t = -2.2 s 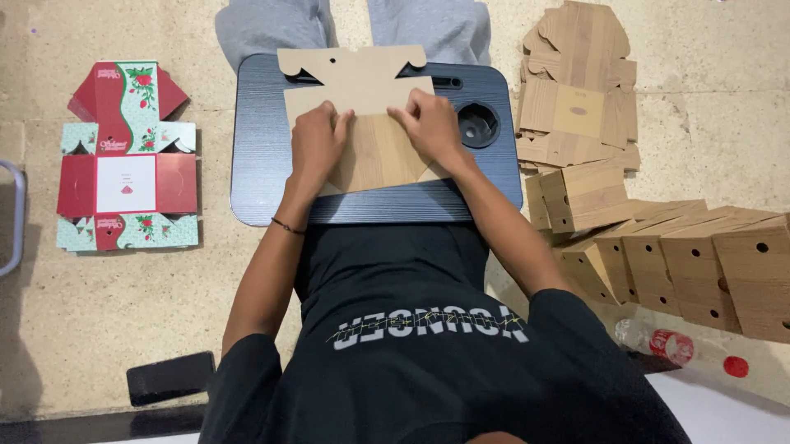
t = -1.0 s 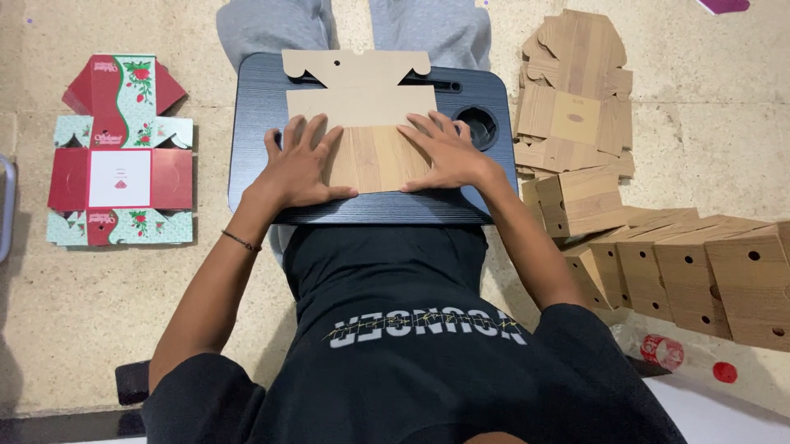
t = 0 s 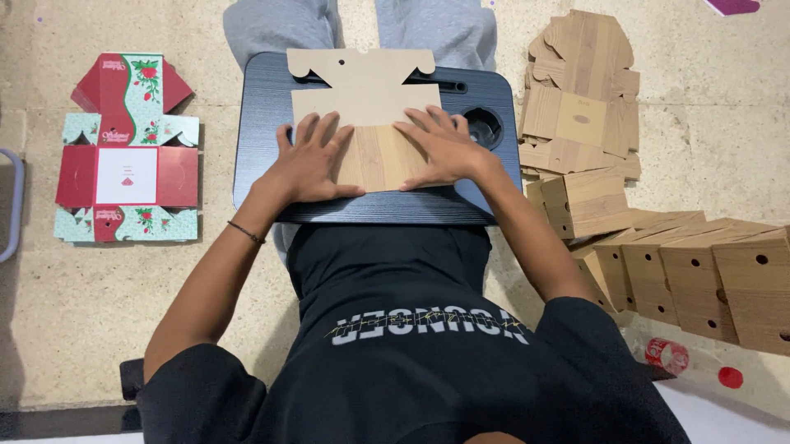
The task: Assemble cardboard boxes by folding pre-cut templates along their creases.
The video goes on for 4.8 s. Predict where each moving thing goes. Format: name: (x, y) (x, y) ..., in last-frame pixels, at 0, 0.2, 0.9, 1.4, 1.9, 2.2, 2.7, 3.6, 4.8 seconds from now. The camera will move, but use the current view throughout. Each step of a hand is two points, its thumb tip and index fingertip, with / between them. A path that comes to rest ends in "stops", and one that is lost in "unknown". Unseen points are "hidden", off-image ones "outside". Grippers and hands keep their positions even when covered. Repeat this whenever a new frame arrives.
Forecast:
wood-grain cardboard box template: (368, 125) (368, 125) (368, 124) (367, 124) (367, 124) (367, 123) (370, 114) (352, 124) (338, 108)
left hand: (367, 193)/(350, 128) (359, 193)/(341, 129) (383, 191)/(368, 127) (364, 193)/(347, 127) (361, 194)/(340, 130) (383, 192)/(369, 126) (347, 169)/(300, 114) (304, 142)/(273, 99) (334, 132)/(278, 109)
right hand: (399, 192)/(396, 126) (407, 191)/(405, 128) (380, 193)/(371, 128) (400, 193)/(400, 129) (405, 193)/(402, 128) (379, 194)/(374, 130) (378, 101)/(379, 113) (377, 111)/(340, 125) (366, 100)/(358, 104)

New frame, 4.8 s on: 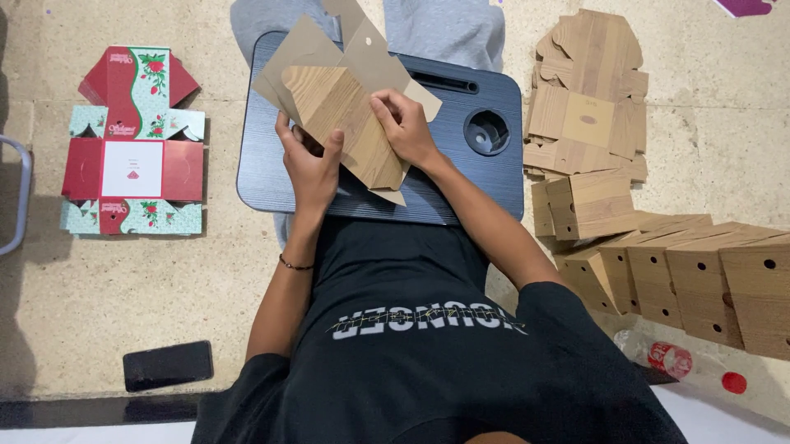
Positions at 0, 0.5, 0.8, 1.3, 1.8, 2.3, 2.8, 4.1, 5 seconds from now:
wood-grain cardboard box template: (346, 105) (347, 105) (330, 99) (289, 87) (339, 87) (337, 79) (332, 79) (341, 52) (322, 74)
left hand: (341, 129)/(285, 105) (339, 132)/(287, 105) (323, 127)/(278, 110) (222, 137)/(245, 107) (291, 123)/(274, 100) (286, 125)/(275, 103) (332, 127)/(340, 149) (321, 124)/(313, 124) (252, 151)/(235, 149)
right hand: (373, 97)/(365, 101) (366, 110)/(368, 108) (373, 105)/(378, 83) (366, 129)/(375, 128) (339, 159)/(340, 151) (356, 129)/(350, 153) (349, 137)/(356, 162) (376, 90)/(361, 110) (346, 93)/(339, 116)

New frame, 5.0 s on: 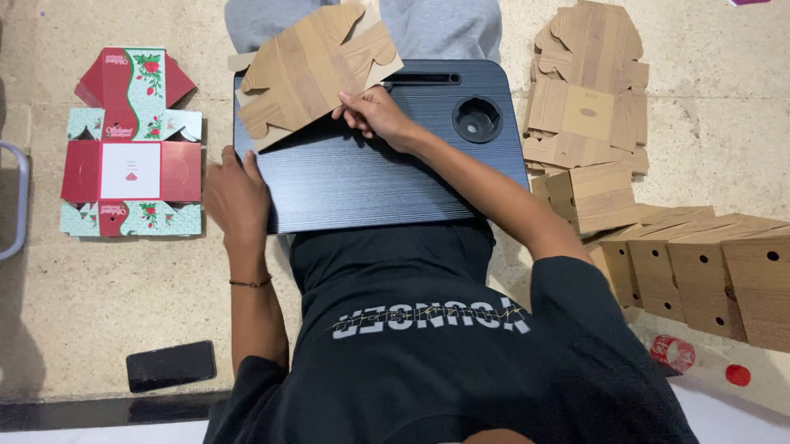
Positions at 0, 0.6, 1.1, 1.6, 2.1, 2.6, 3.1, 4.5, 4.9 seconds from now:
wood-grain cardboard box template: (315, 74) (299, 86) (294, 96) (292, 92) (283, 78) (282, 80) (322, 80) (339, 80) (324, 97)
left hand: (247, 154)/(230, 152) (304, 133)/(321, 145) (323, 134)/(333, 148) (315, 132)/(336, 147) (284, 133)/(317, 138) (269, 136)/(305, 143) (283, 133)/(305, 162) (310, 100)/(243, 102) (287, 115)/(254, 110)
right hand: (340, 93)/(333, 116) (330, 122)/(332, 143) (334, 129)/(336, 130) (335, 125)/(335, 131) (333, 114)/(323, 132) (336, 113)/(327, 128) (409, 47)/(379, 50) (375, 134)/(355, 115) (346, 142)/(338, 131)

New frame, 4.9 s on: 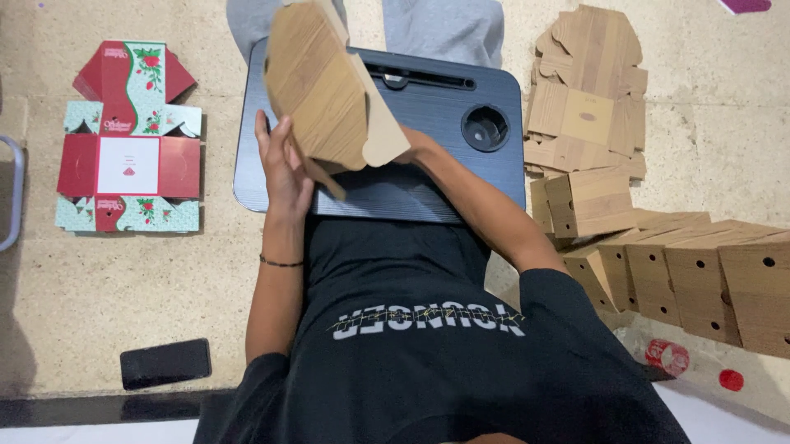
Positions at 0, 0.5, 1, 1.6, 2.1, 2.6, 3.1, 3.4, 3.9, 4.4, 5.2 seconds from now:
wood-grain cardboard box template: (327, 92) (280, 116) (344, 105) (351, 114) (336, 118) (364, 60) (345, 69) (336, 88) (332, 85) (330, 83) (367, 85)
left hand: (290, 110)/(256, 105) (250, 124)/(276, 110) (309, 128)/(288, 103) (301, 123)/(294, 101) (291, 118)/(285, 106) (279, 139)/(315, 103) (342, 132)/(349, 153) (349, 127)/(351, 133) (324, 127)/(337, 133) (304, 124)/(322, 130) (366, 135)/(313, 88)
right hand: (348, 138)/(340, 128) (340, 124)/(323, 101) (469, 31)/(400, 30) (443, 49)/(377, 58) (386, 99)/(373, 112) (374, 106)/(372, 113) (356, 121)/(362, 144) (354, 127)/(361, 145) (359, 119)/(366, 143) (361, 117)/(366, 140) (404, 84)/(396, 82)

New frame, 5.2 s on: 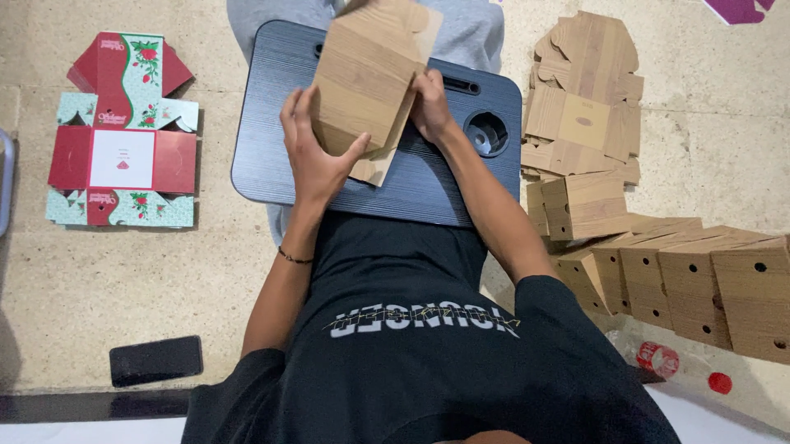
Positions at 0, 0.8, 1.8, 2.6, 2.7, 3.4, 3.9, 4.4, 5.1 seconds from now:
wood-grain cardboard box template: (368, 84) (345, 88) (327, 101) (320, 115) (320, 120) (310, 118) (308, 130) stops
left hand: (366, 134)/(314, 86) (384, 126)/(299, 60) (226, 114)/(253, 103) (267, 167)/(247, 165) (255, 161)/(243, 162) (381, 59)/(381, 47) (386, 74)/(388, 79) (388, 75)/(388, 82) (378, 70)/(371, 77)
right hand: (405, 84)/(396, 83) (360, 109)/(390, 54) (384, 69)/(398, 33) (407, 84)/(380, 51) (414, 86)/(387, 55) (402, 75)/(391, 54) (389, 62)/(385, 71) (393, 65)/(405, 85) (400, 57)/(424, 81)

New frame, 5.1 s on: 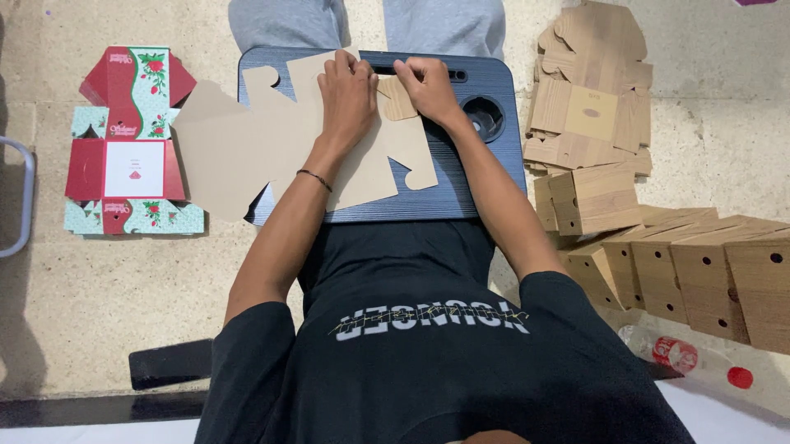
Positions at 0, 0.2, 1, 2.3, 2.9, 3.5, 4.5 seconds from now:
wood-grain cardboard box template: (305, 138) (305, 139) (305, 137) (305, 136) (320, 127) (321, 142) (334, 138)
left hand: (373, 74)/(366, 81) (374, 72)/(365, 83) (377, 73)/(367, 80) (352, 50)/(319, 33) (333, 78)/(317, 108) (335, 105)/(335, 83) unknown
right hand: (395, 61)/(419, 83) (394, 60)/(419, 82) (389, 63)/(401, 85) (396, 59)/(413, 83) (409, 51)/(428, 76) (388, 82)/(392, 81) (419, 82)/(423, 91)

